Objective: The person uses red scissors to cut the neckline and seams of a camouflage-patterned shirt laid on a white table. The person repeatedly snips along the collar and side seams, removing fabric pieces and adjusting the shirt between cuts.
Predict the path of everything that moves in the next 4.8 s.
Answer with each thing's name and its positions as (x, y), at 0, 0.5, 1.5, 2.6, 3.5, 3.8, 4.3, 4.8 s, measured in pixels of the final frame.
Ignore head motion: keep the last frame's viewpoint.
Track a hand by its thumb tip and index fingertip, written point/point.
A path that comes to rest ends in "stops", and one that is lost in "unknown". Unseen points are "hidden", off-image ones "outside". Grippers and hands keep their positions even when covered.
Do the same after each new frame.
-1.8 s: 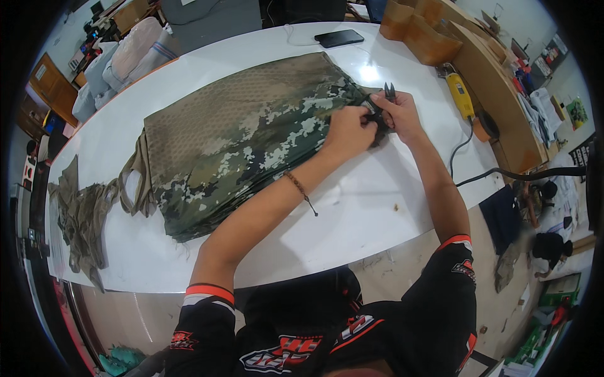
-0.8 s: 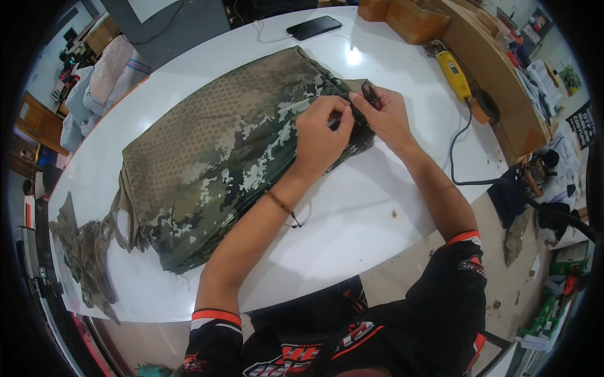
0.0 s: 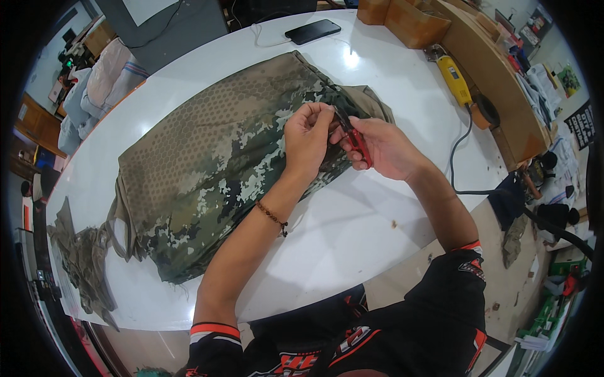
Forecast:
red thread snips: (355, 138) (355, 138) (379, 102) (399, 86) (351, 63) (247, 165) (170, 244) (155, 223)
camouflage-patterned shirt: (228, 163) (227, 162) (216, 173) (194, 199) (195, 201) (191, 202) (193, 194) (192, 191)
left hand: (329, 107)/(332, 110) (328, 110)/(331, 112) (323, 171)/(320, 171) (148, 254)/(147, 250) (107, 213)/(111, 198) (170, 272)/(161, 262) (167, 266)/(160, 257) (166, 263)/(158, 258)
right hand: (353, 114)/(343, 141) (348, 117)/(346, 138) (354, 112)/(361, 100) (385, 88)/(385, 92) (332, 31)/(331, 39) (230, 178)/(247, 176) (170, 253)/(165, 243) (151, 235)/(160, 230)

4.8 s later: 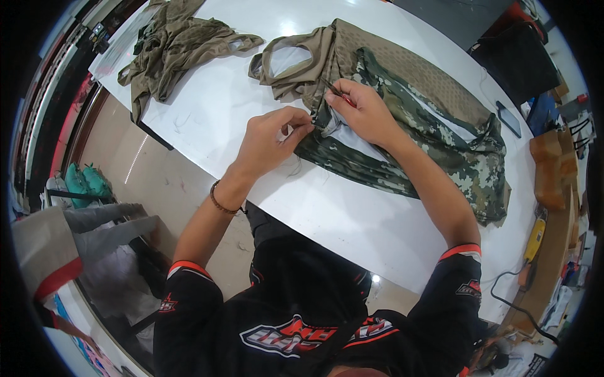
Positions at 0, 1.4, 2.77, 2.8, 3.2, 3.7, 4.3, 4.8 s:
red thread snips: (342, 95) (351, 141) (346, 151) (345, 152) (337, 152) (346, 144) (342, 147) (348, 150)
left hand: (307, 129)/(307, 118) (318, 124)/(312, 122) (305, 129)/(304, 129) (305, 129)/(304, 130) (304, 131)/(307, 131) (279, 129)/(280, 129) (199, 144)/(185, 125) (303, 141)/(300, 133)
right hand: (329, 98)/(334, 103) (350, 118)/(344, 148) (345, 131)/(340, 160) (344, 131)/(339, 161) (336, 127)/(331, 156) (350, 124)/(340, 151) (345, 122)/(332, 148) (351, 123)/(333, 144)

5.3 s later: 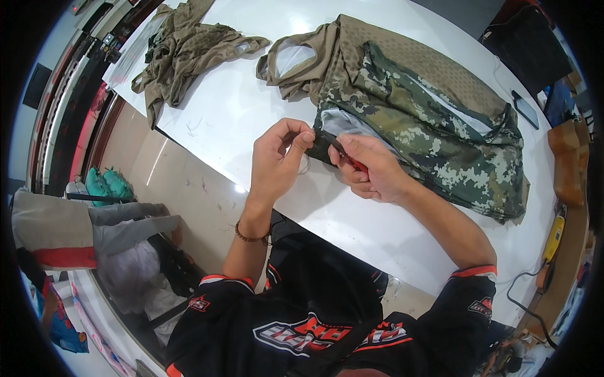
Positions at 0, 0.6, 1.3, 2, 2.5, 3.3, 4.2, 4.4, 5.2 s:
red thread snips: (347, 156) (340, 154) (366, 123) (356, 143) (344, 164) (359, 153) (344, 169) (343, 169) (440, 121)
left hand: (311, 133)/(310, 134) (313, 141)/(309, 143) (320, 139)/(307, 136) (310, 142)/(307, 141) (307, 145)/(307, 143) (322, 141)/(314, 137) (309, 141)/(309, 141) (306, 143)/(308, 142) (238, 109)/(220, 90)
right hand: (346, 133)/(339, 163) (339, 132)/(337, 163) (360, 132)/(353, 129) (359, 125)/(342, 146) (337, 144)/(337, 170) (360, 130)/(345, 150) (341, 147)/(333, 174) (336, 147)/(331, 174) (431, 132)/(418, 134)

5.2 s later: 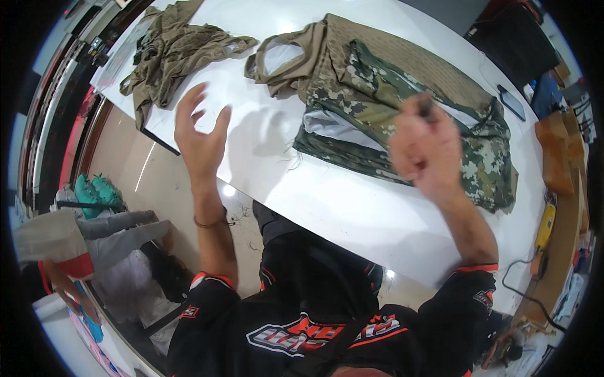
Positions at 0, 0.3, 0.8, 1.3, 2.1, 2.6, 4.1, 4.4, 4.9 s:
red thread snips: (425, 109) (550, 155) (518, 197) (535, 179) (529, 164) (489, 124) (365, 100) (363, 100) (370, 83)
camouflage-patterned shirt: (401, 115) (401, 115) (415, 128) (405, 119) (407, 114) stops
left hand: (226, 109)/(207, 90) (302, 120)/(307, 93) (299, 105)/(300, 103) (296, 58)/(289, 62) (346, 85)/(346, 73) (342, 100)/(333, 87) (326, 64)/(324, 71) (328, 68)/(326, 75) (310, 58)/(307, 66)
right hand: (416, 121)/(404, 123) (545, 149)/(529, 158) (509, 198)/(512, 188) (526, 181)/(524, 177) (525, 165)/(525, 169) (473, 115)/(471, 117) (349, 92)/(361, 88) (348, 92)/(362, 93) (353, 80)/(366, 87)

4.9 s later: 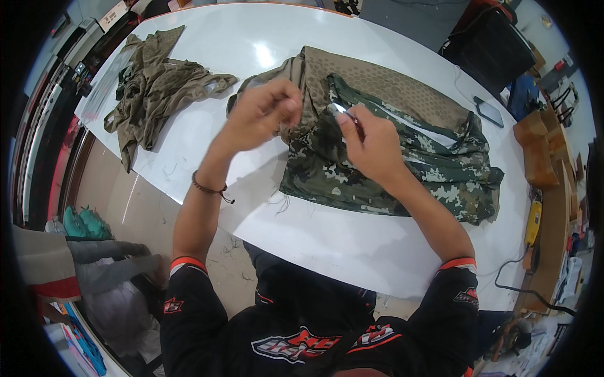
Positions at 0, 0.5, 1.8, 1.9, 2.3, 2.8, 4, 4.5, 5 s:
red thread snips: (352, 121) (360, 116) (511, 161) (518, 154) (498, 206) (500, 194) (505, 190) stops
camouflage-patterned shirt: (389, 138) (390, 140) (397, 151) (402, 149) (400, 154) (401, 155) (398, 153) (398, 153) (404, 154)
left hand: (294, 102)/(292, 109) (140, 221)/(129, 219) (308, 97)/(294, 84) (304, 87)/(291, 79) (335, 188)/(338, 176) (336, 196)/(338, 189) (439, 231)/(458, 215) (450, 241)/(461, 216) (335, 137)/(335, 122)
right hand: (336, 119)/(348, 124) (344, 128)/(344, 127) (501, 162)/(501, 162) (508, 155)/(508, 154) (488, 215)/(486, 204) (494, 194)/(492, 198) (500, 190)/(496, 191) (507, 186)/(502, 190) (502, 185)/(497, 189)

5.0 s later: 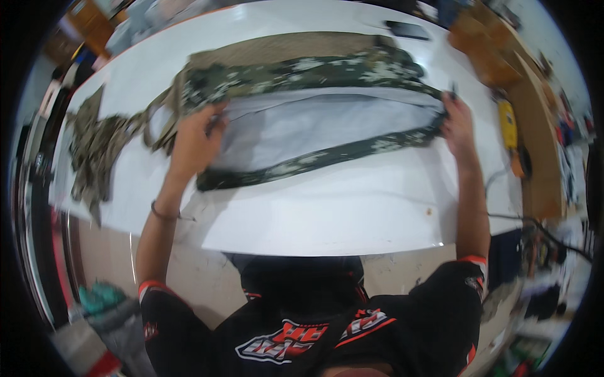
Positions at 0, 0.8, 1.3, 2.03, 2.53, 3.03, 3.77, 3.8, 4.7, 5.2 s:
red thread snips: (453, 94) (276, 96) (218, 125) (216, 123) (215, 124) (219, 125) (222, 136) (223, 136) (195, 162) (211, 175)
camouflage-patterned shirt: (304, 107) (256, 112) (262, 106) (265, 105) (271, 107) (271, 106) (274, 105) (275, 106) (259, 109) (254, 109)
left hand: (228, 123)/(226, 110) (195, 141)/(183, 125) (212, 155)/(189, 144) (195, 154)/(194, 149) (162, 166)/(147, 155) (168, 165)/(167, 160) (197, 154)/(194, 153) (197, 154)/(194, 154) (174, 153)/(183, 153) (182, 155)/(189, 154)
right hand: (443, 92)/(441, 100) (253, 106)/(256, 108) (205, 139)/(210, 136) (207, 136)/(209, 144) (206, 137)/(209, 144) (205, 137)/(210, 143) (210, 149)/(208, 148) (210, 149)/(208, 148) (196, 159)/(201, 168) (204, 153)/(206, 181)

